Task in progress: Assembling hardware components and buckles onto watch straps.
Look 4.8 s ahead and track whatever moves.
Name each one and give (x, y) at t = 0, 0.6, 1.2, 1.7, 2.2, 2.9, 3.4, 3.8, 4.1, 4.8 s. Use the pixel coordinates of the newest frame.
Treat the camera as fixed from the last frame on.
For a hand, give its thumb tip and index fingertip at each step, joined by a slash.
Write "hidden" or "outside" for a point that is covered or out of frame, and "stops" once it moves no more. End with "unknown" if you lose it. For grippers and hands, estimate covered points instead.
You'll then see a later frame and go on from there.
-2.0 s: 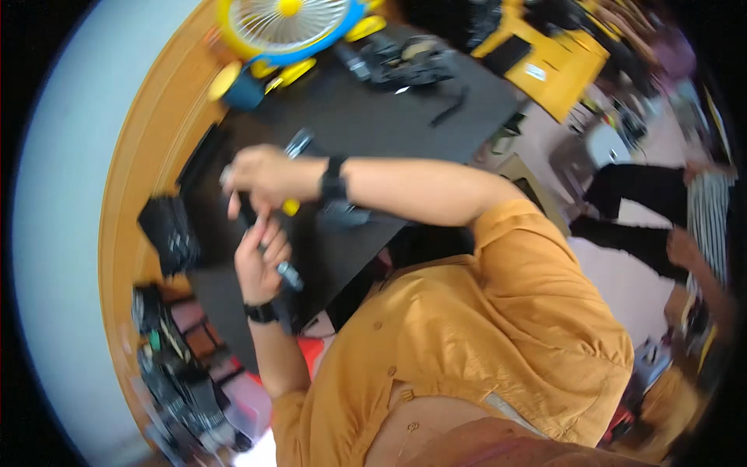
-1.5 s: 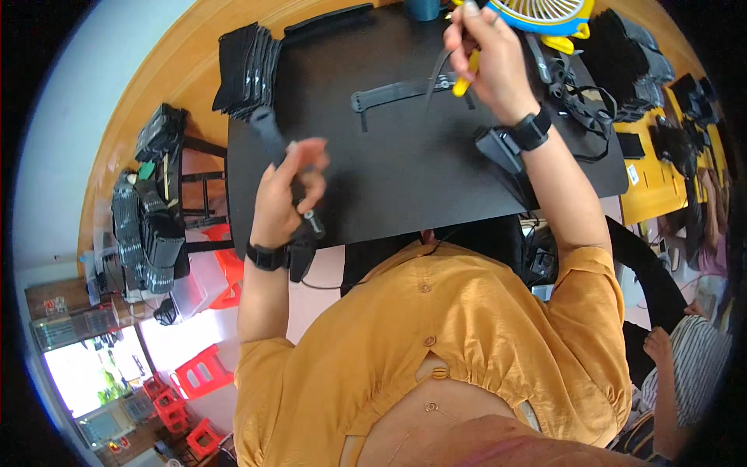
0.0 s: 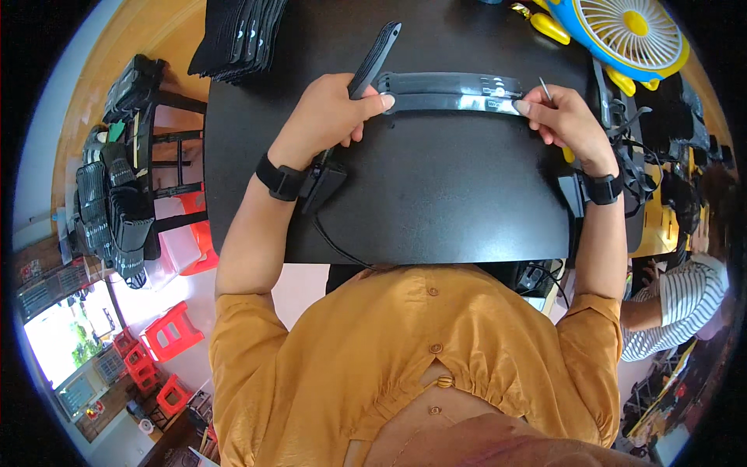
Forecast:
yellow-handled pry tool: (558, 123) (558, 125) (553, 123) (572, 117) (508, 119) (429, 99) (430, 99) hidden hidden hidden
bunch of dark watch straps: (356, 93) (357, 84) (358, 82) (341, 72) (455, 91) (385, 42) (382, 47) (382, 58) (397, 60) (405, 60)
dark watch strap: (453, 103) (458, 92) (466, 90) (436, 108) stops
left hand: (390, 104)/(372, 110) (386, 97)/(367, 103) (388, 96)/(365, 103) (369, 71)/(362, 82) (447, 100)/(466, 119) (387, 62)/(417, 62) (387, 65)/(415, 66) (404, 64)/(421, 88) (422, 79)/(423, 105) (418, 75)/(427, 103)
right hand: (519, 105)/(526, 113) (525, 102)/(527, 111) (522, 99)/(524, 106) (544, 89)/(542, 90) (481, 43)/(463, 59) (437, 109)/(439, 109) (438, 105)/(439, 96) (440, 96)/(424, 73) (443, 94)/(428, 75) (448, 88)/(438, 69)

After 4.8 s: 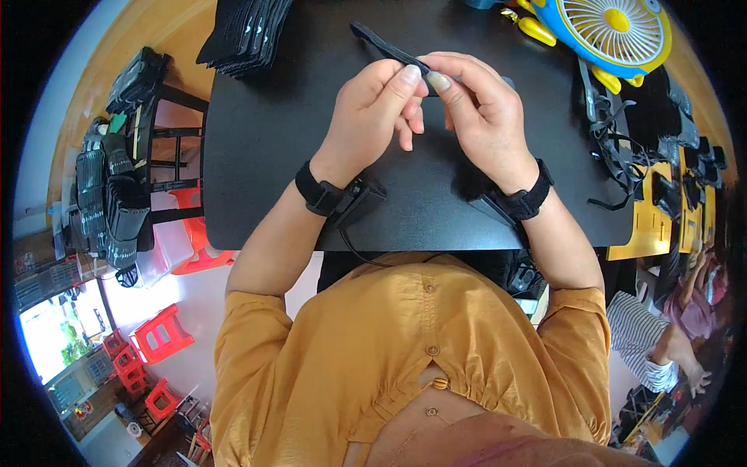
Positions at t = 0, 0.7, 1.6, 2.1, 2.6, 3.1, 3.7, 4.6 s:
yellow-handled pry tool: hidden hidden (490, 97) (494, 103) (497, 108) (592, 79) (513, 123) (534, 102)
bunch of dark watch straps: (397, 55) (394, 61) (448, 59) (398, 50) (457, 107) (431, 113) (409, 119) (397, 87)
dark watch strap: hidden hidden hidden hidden (479, 77) (557, 69) (487, 90) (486, 89)
left hand: (408, 68)/(418, 95) (402, 78)/(409, 106) (448, 111)/(434, 130) (421, 87)/(430, 88) (456, 144)/(464, 139) (435, 124)/(442, 139) (417, 139)/(427, 141) (424, 115)/(430, 104)
right hand: (437, 80)/(427, 63) (430, 90)/(418, 70) (483, 46)/(464, 49) (422, 89)/(417, 67) (503, 36)/(482, 42) (625, 48)/(612, 42) (527, 55)/(478, 49) (541, 37)/(506, 31)

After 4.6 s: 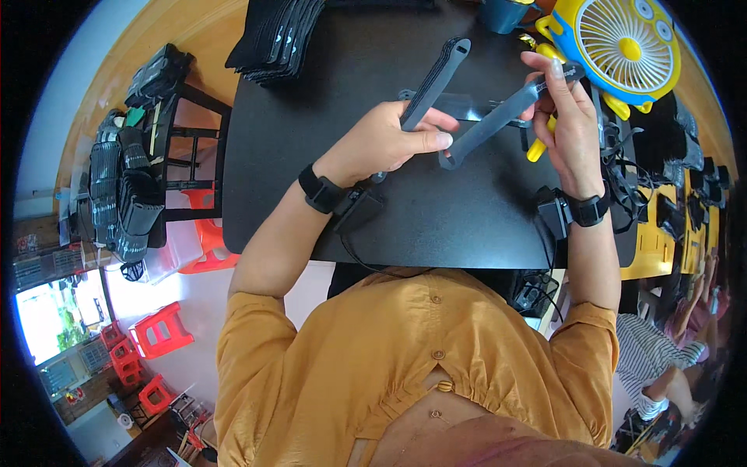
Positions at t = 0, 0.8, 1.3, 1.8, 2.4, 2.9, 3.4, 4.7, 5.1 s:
yellow-handled pry tool: (549, 128) (556, 133) (562, 139) (563, 144) (558, 141) (556, 133) (554, 118) (561, 125) (555, 115)
bunch of dark watch straps: (420, 107) (391, 91) (386, 93) (385, 89) (386, 85) (382, 85) (372, 81) (387, 85) (393, 92)
dark watch strap: (504, 114) (487, 98) (464, 120) stops
left hand: (445, 136)/(450, 125) (422, 117)/(418, 121) (408, 117)/(391, 124) (403, 113)/(384, 121) (403, 112)/(383, 116) (400, 111)/(379, 116) (397, 96)/(383, 104) (402, 114)/(392, 106) (405, 117)/(392, 113)
right hand: (558, 67)/(526, 59) (542, 84)/(523, 79) (527, 128)/(529, 130) (527, 128)/(530, 132) (526, 123)/(528, 130) (529, 124)/(536, 133) (523, 123)/(544, 134) (526, 103)/(538, 121) (525, 105)/(538, 123)

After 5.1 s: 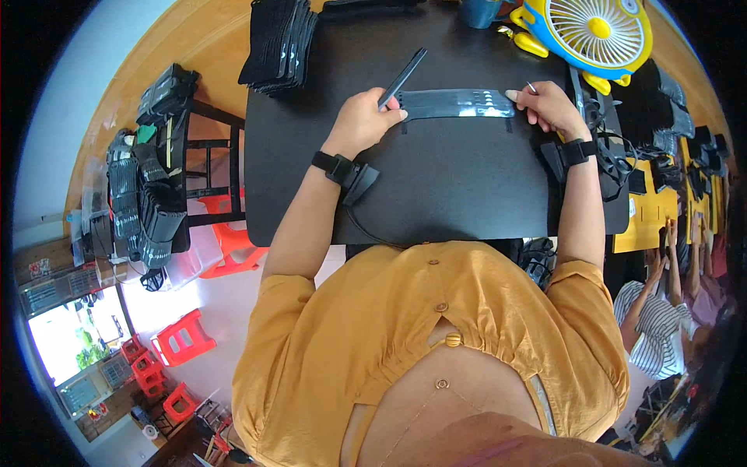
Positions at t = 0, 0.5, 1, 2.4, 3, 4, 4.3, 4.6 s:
yellow-handled pry tool: (539, 99) (535, 98) hidden (539, 98) hidden (466, 169) (419, 159) (416, 162)
bunch of dark watch straps: (390, 93) (386, 92) (383, 92) (374, 82) (373, 84) (378, 99) (379, 105) (380, 108)
left hand: (402, 115)/(391, 111) (401, 112)/(391, 110) (391, 106)/(383, 109) (386, 77)/(389, 93) (364, 65)/(394, 95) (384, 134)/(405, 131) stops
right hand: (510, 93)/(524, 108) (510, 86)/(522, 105) (509, 86)/(520, 104) (517, 85)/(527, 104) (470, 89)/(468, 87) (447, 126)/(436, 136) (426, 166)/(425, 168) (422, 168)/(421, 169)

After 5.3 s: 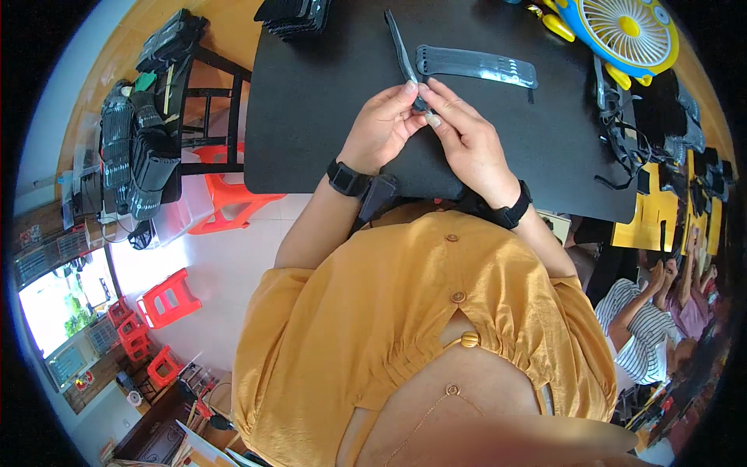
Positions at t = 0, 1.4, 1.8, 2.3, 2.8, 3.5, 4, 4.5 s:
yellow-handled pry tool: hidden (456, 146) (454, 106) (452, 116) (479, 92) (475, 113) (472, 127) (471, 137)
bunch of dark watch straps: (405, 63) (384, 83) (387, 77) (393, 71) (444, 57) (426, 51) (440, 119) (419, 113)
dark watch strap: hidden hidden hidden hidden hidden hidden (461, 103) (455, 78)
left hand: (402, 83)/(421, 85) (415, 104)/(410, 128) (421, 109)/(415, 134) (423, 109)/(417, 136) (422, 123)/(420, 136) (424, 114)/(433, 114) (439, 150)/(443, 142) (434, 121)/(440, 125)
right hand: (436, 117)/(425, 89) (431, 105)/(412, 89) (430, 101)/(420, 91) (437, 84)/(424, 91) (469, 51)/(450, 64) (426, 107)/(417, 92) (473, 59)/(457, 85) (474, 78)/(460, 93)

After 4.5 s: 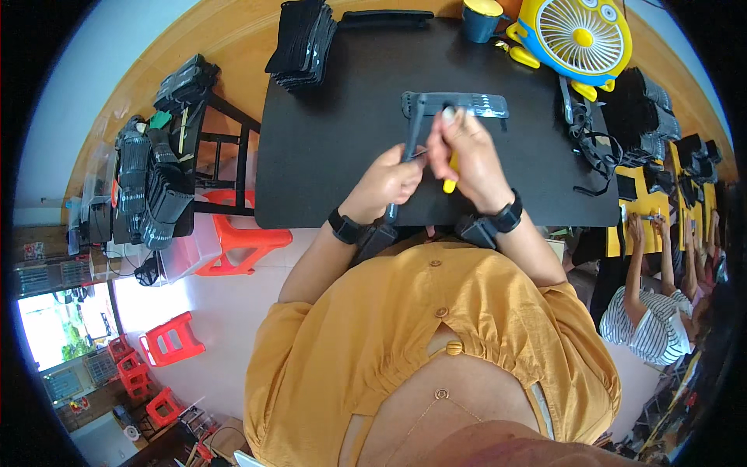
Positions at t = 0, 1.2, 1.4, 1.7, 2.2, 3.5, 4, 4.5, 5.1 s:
yellow-handled pry tool: (453, 166) (523, 154) (530, 137) (535, 134) (532, 135) hidden (479, 120) (485, 116) (432, 111)
bunch of dark watch straps: (409, 152) (392, 136) (390, 104) (388, 103) (388, 104) (385, 103) (442, 106) (451, 86) (404, 72)
dark watch strap: (434, 117) (464, 133) (462, 111) (459, 113) (461, 112) (460, 111) (463, 105) (467, 95) (467, 95)
left hand: (421, 157)/(427, 161) (413, 151)/(409, 152) (409, 118)/(403, 124) (406, 116)/(398, 122) (409, 118)/(395, 124) (405, 113)/(392, 117) (447, 103)/(452, 120) (430, 113)/(448, 121) (406, 89)/(423, 89)
right hand: (450, 115)/(440, 129) (500, 127)/(490, 124) (504, 117)/(500, 117) (508, 120)/(511, 125) (508, 122)/(512, 128) (513, 112)/(515, 118) (454, 90)/(447, 96) (477, 75)/(466, 84) (435, 111)/(433, 113)

